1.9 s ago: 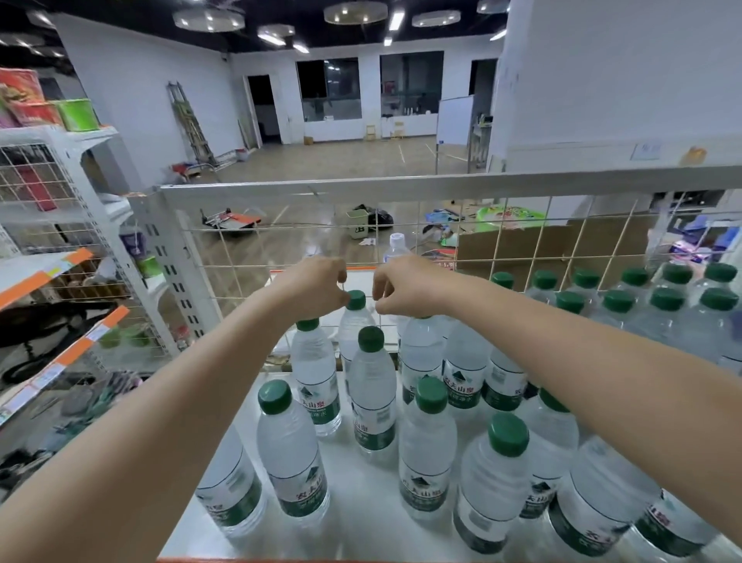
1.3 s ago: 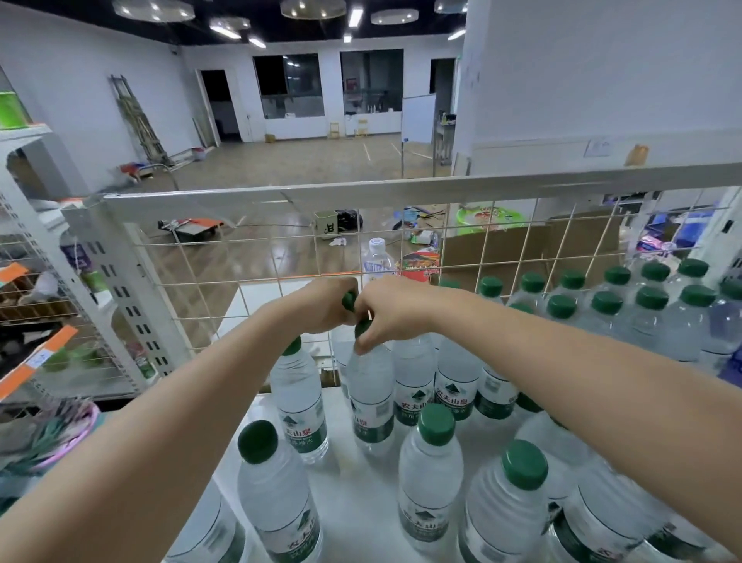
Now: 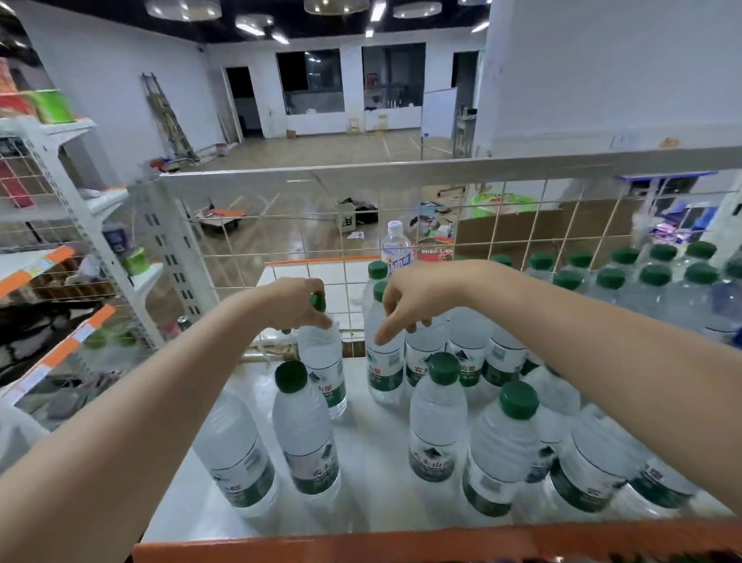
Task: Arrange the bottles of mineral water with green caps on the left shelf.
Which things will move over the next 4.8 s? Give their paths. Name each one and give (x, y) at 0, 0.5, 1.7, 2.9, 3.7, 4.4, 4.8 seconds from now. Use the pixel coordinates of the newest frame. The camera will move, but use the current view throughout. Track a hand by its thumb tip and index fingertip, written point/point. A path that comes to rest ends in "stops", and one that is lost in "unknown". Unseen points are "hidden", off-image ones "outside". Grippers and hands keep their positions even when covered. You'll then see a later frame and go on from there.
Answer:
green-capped water bottle: (323, 360) (345, 376) (391, 379) (400, 380) stops
green-capped water bottle: (437, 420) (438, 426) (435, 374) (445, 371) stops
green-capped water bottle: (502, 453) (502, 453) (502, 453) (507, 417) (485, 369) stops
green-capped water bottle: (550, 418) (550, 418) (550, 418) (556, 398) (534, 367) (537, 367) (546, 371)
left hand: (332, 321)/(318, 306) (351, 328)/(344, 316) (405, 333)/(392, 315) (539, 366)/(517, 357) (498, 323)/(492, 318) (497, 325)/(495, 317) (548, 316)/(534, 294)
right hand: (372, 339)/(399, 332) (433, 379)/(444, 359) (427, 331)/(431, 316) (571, 355)/(601, 345) (545, 325)/(543, 314) (536, 328)/(537, 307) (573, 326)/(571, 307)

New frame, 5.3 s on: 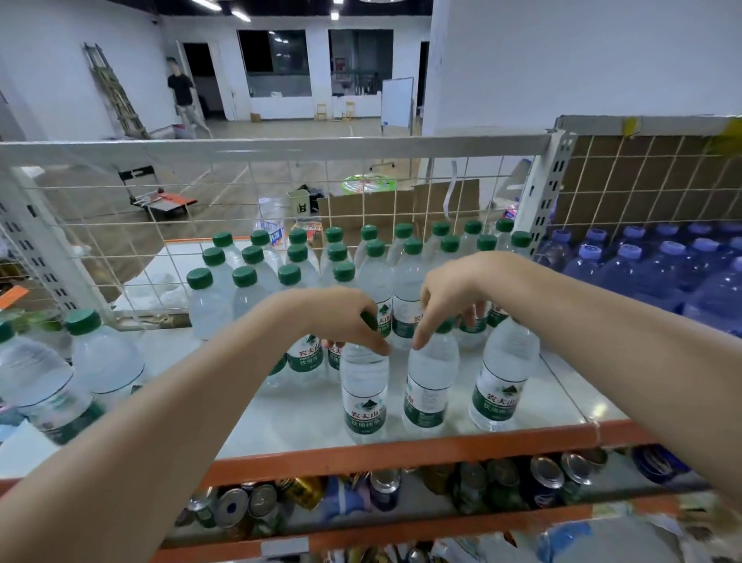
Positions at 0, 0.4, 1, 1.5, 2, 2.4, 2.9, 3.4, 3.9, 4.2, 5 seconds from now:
green-capped water bottle: (365, 381) (375, 351) (386, 319) (388, 320) (387, 314) stops
green-capped water bottle: (431, 374) (432, 353) (426, 315) stops
green-capped water bottle: (44, 389) (44, 389) (44, 389) (44, 389) (44, 389) (44, 389) (44, 389) (18, 400) (114, 381) (255, 345) (490, 263)
green-capped water bottle: (109, 362) (109, 362) (109, 362) (109, 362) (109, 362) (109, 362) (109, 362) (105, 382) (187, 362) (319, 324) (530, 260)
left hand: (393, 351)/(361, 339) (396, 302)/(369, 300) (403, 274)/(391, 257) (412, 273)/(405, 257) (415, 258)/(409, 239) (312, 271)/(305, 258) (53, 298)/(32, 285) (23, 330)/outside (133, 309)/(109, 314) (287, 258)/(254, 263) (519, 206)/(493, 211)
right hand: (414, 344)/(440, 323) (419, 304)/(442, 300) (415, 279)/(433, 271) (417, 278)/(424, 261) (437, 247)/(450, 252) (360, 272)/(374, 277) (119, 343)/(153, 325) (56, 340)/(78, 307) (143, 308)/(169, 295) (285, 242)/(312, 249) (512, 202)/(536, 205)

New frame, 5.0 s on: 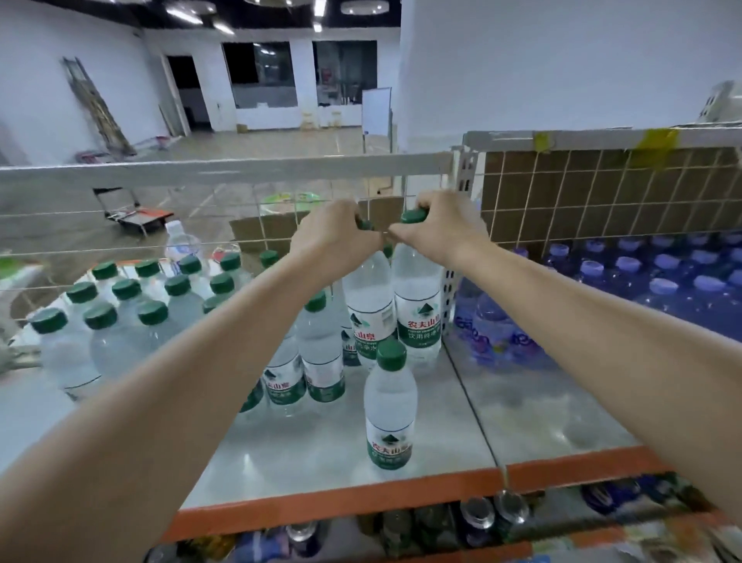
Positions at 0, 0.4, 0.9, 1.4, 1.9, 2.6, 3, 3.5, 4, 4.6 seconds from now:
green-capped water bottle: (370, 296) (364, 338) (364, 344) (362, 345) (363, 351) stops
green-capped water bottle: (417, 290) (406, 330) (408, 331) (411, 337) (403, 326) (408, 338) (409, 337) (409, 338) (410, 337) (412, 343)
green-capped water bottle: (391, 406) (391, 406) (391, 406) (391, 406) (411, 396) (445, 335) (447, 332) (447, 333) (449, 333) (450, 338)
left hand: (393, 235)/(366, 241) (378, 294)/(368, 284) (380, 310)/(370, 290) (391, 295)/(378, 265) (422, 295)/(416, 270) (417, 301)/(410, 289) (416, 301)/(412, 288) (419, 295)/(403, 286) (421, 296)/(409, 283) (422, 287)/(410, 266)
right hand: (389, 229)/(414, 233) (389, 293)/(405, 288) (390, 303)/(406, 294) (374, 303)/(396, 303) (416, 355)/(428, 337) (440, 296)/(453, 290) (443, 296)/(447, 288) (437, 299)/(446, 286) (439, 318)/(450, 289) (441, 293)/(459, 274)

